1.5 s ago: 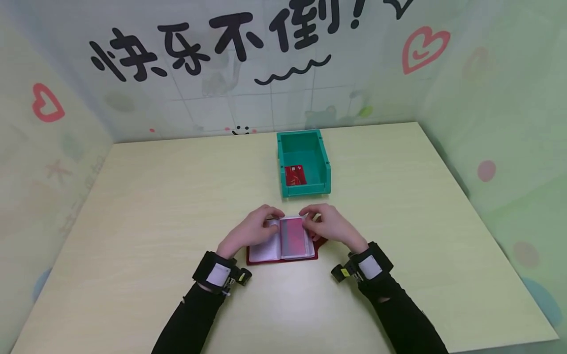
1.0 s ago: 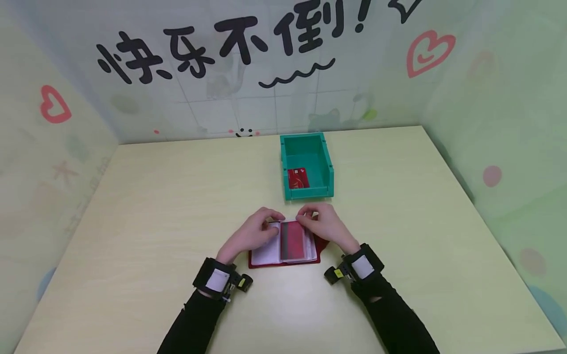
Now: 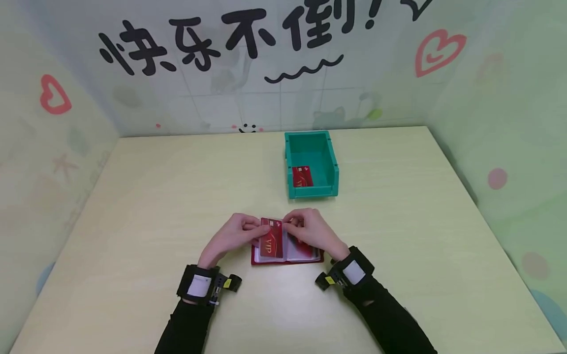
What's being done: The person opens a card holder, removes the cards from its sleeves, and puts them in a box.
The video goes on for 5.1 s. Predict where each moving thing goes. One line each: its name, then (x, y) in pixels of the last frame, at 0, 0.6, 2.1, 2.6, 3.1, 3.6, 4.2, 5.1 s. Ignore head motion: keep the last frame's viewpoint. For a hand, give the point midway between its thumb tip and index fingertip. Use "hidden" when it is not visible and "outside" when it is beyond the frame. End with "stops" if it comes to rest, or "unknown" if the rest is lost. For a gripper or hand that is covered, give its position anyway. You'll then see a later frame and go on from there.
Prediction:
red VIP card: (272, 238) (271, 241) (273, 241) (273, 241) (272, 240) (274, 240) (277, 239) (284, 239)
left hand: (266, 229) (261, 239) stops
right hand: (279, 223) (276, 228) (277, 228) (278, 227) (278, 228) (280, 235) (284, 233) (290, 232)

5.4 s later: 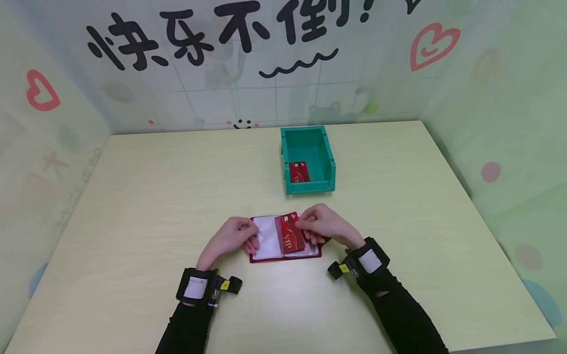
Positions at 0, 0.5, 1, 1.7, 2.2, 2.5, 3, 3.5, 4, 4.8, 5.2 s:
red VIP card: (290, 233) (302, 216) (307, 181) (302, 164) (300, 166) (299, 169) stops
left hand: (257, 231) (257, 231) (257, 231) (257, 231) (257, 231) (257, 231) (257, 231) (257, 231) (254, 224) (291, 232) (289, 231)
right hand: (294, 225) (305, 209) (311, 180) (305, 163) (301, 164) (300, 167) (299, 169) (299, 172) (296, 188) (302, 214) (301, 214)

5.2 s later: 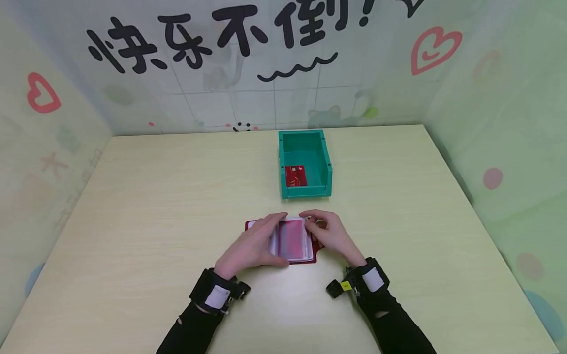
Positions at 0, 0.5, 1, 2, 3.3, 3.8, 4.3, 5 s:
red VIP card: (292, 240) (289, 239) (267, 240) (266, 242) (267, 244) (269, 242) (271, 243) (283, 239)
left hand: (285, 235) (280, 223) (267, 215) (254, 239) stops
right hand: (298, 219) (297, 219) (295, 224) (276, 234) (273, 237) (275, 242) (277, 238) (289, 232)

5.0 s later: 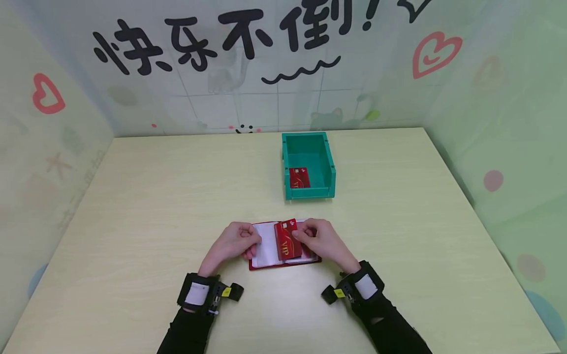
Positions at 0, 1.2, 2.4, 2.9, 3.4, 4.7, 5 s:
red VIP card: (287, 240) (305, 201) (301, 168) (299, 174) (297, 178) stops
left hand: (257, 239) (255, 239) (255, 239) (256, 239) (256, 238) (259, 231) (279, 228)
right hand: (293, 233) (308, 198) (303, 167) (299, 174) (297, 177) (297, 218) (302, 220)

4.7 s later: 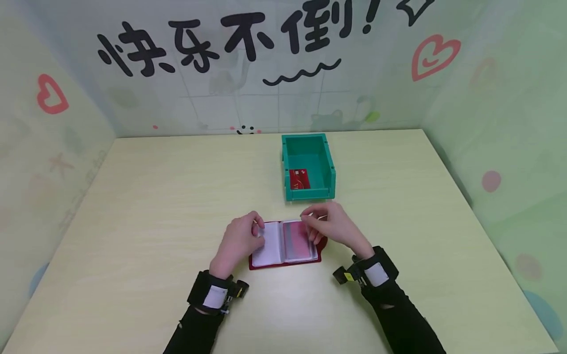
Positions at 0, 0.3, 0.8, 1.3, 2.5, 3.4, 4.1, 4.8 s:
red VIP card: (297, 241) (297, 241) (297, 241) (297, 241) (292, 238) (268, 242) (270, 248) (271, 246)
left hand: (260, 231) (280, 227) (287, 226) (284, 223) (277, 216) (263, 236) (265, 243) (260, 244)
right hand: (297, 218) (303, 220) (303, 223) (303, 222) (300, 223) (295, 224) (276, 238) (277, 241)

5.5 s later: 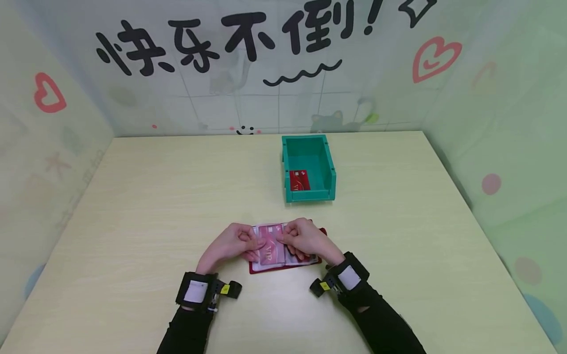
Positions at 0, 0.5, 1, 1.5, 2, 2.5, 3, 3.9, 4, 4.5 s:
red VIP card: (271, 245) (280, 244) (291, 242) (299, 224) (304, 187) (304, 172) (300, 177) (298, 181) stops
right hand: (278, 239) (284, 238) (292, 234) (300, 215) (305, 183) (304, 167) (299, 171) (297, 175) (296, 172) (295, 201)

